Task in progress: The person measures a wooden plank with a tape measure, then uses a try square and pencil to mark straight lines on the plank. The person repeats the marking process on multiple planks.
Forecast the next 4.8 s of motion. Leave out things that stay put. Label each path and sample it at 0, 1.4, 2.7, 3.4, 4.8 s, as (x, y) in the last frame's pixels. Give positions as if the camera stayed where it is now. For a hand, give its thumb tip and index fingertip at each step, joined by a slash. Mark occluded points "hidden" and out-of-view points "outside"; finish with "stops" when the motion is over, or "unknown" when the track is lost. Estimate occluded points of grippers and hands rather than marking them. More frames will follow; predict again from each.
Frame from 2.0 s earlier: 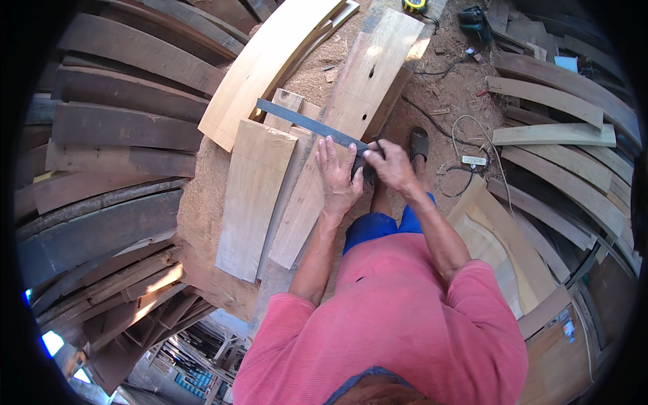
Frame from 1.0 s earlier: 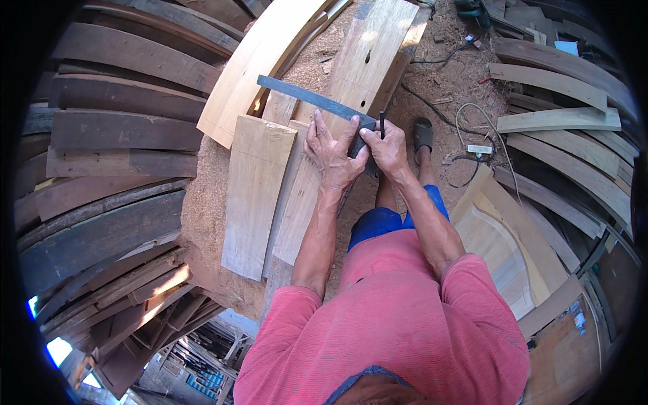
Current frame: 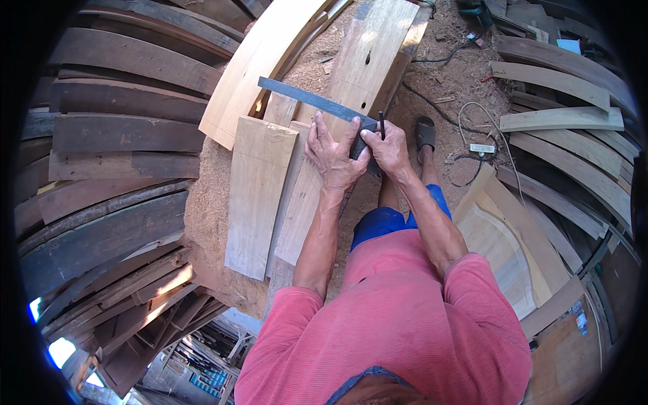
black pencil: (382, 126) (395, 115) (392, 134) (381, 136) (401, 102)
right hand: (364, 133)/(366, 133) (389, 118)/(388, 114) (385, 132)/(387, 130) (369, 134)/(368, 141) (396, 101)/(391, 95)

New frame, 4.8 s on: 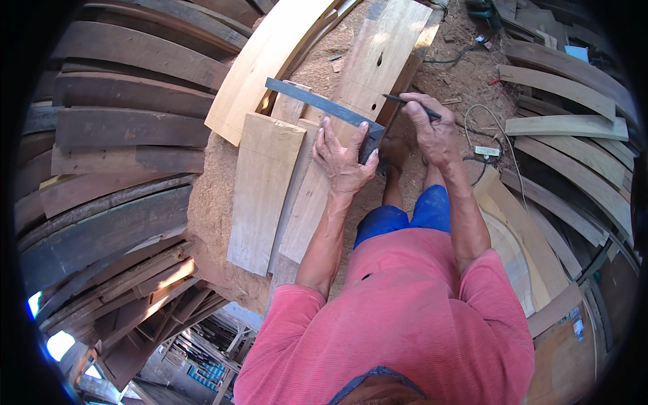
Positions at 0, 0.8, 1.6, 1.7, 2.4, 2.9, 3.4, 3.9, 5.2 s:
metal try square with black handle: (336, 109) (337, 108) (337, 109) (353, 98) (523, 32) (497, 95) (412, 112) (349, 126) (346, 117)
black pencil: (412, 105) (376, 100) (388, 130) (402, 121) (526, 80) (491, 105) (419, 117) (362, 135) (355, 119)
long pale wooden plank with two dark holes: (356, 103) (354, 100) (356, 100) (356, 107) (351, 108) (348, 118) (347, 131) (345, 132) (350, 127)
left hand: (372, 153)/(367, 123) (374, 154)/(368, 124) (372, 150)/(359, 120) (371, 148)/(346, 117) (358, 150)/(333, 114) (343, 148)/(327, 126) (338, 130)/(329, 124) (333, 148)/(331, 138) (357, 153)/(348, 120)
right hand: (407, 105)/(402, 98) (369, 104)/(366, 101) (378, 129)/(376, 133) (392, 119)/(387, 125) (542, 58)/(531, 54) (499, 69)/(495, 81) (403, 113)/(410, 125) (357, 140)/(352, 133) (359, 125)/(347, 113)

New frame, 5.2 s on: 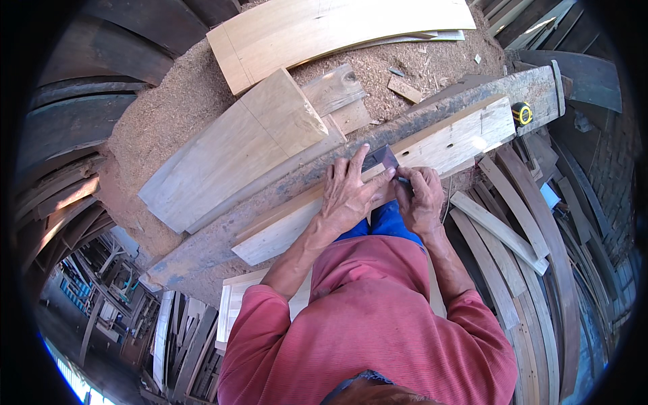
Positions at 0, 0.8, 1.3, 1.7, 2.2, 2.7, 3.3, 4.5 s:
metal try square with black handle: (392, 165) (393, 165) (392, 166) (401, 179) (402, 183) (402, 185) (399, 185) (388, 167)
black pencil: (403, 180) (403, 179) (404, 177) (427, 179) (425, 183) (433, 190) (422, 193) (396, 185)
right hand: (401, 185)/(401, 170) (401, 184)/(402, 169) (401, 183)/(402, 168) (418, 179)/(420, 167) (425, 186)/(420, 176) (434, 193)/(429, 183) (419, 192)/(418, 188) (397, 190)/(397, 174)

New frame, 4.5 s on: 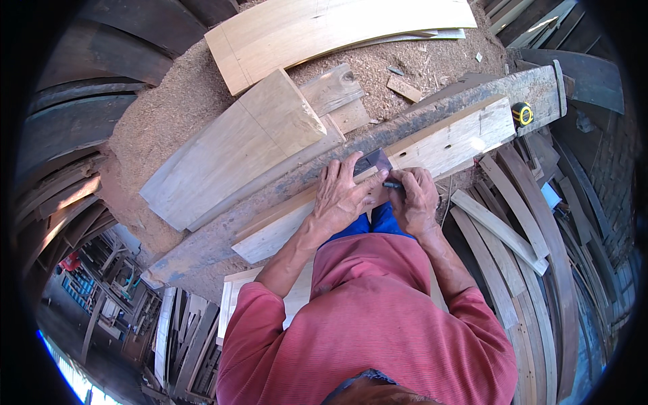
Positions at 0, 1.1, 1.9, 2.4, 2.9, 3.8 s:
metal try square with black handle: (386, 167) (395, 186) (435, 192) (484, 200) (521, 183) (362, 141)
black pencil: (394, 185) (423, 193) (429, 208) (467, 217) (473, 232) (387, 194)
long pale wooden plank with two dark holes: (385, 173) (380, 170) (381, 174) (379, 164) (363, 173) (383, 165)
left hand: (366, 200)/(389, 172) (367, 196)/(384, 172) (424, 227)/(425, 206) (358, 192)/(365, 157) (347, 196)/(354, 166) (369, 207)/(388, 182)
right hand: (395, 190)/(394, 174) (422, 196)/(419, 185) (434, 186)/(425, 187) (486, 189)/(478, 195) (485, 215)/(486, 202) (374, 193)/(369, 182)

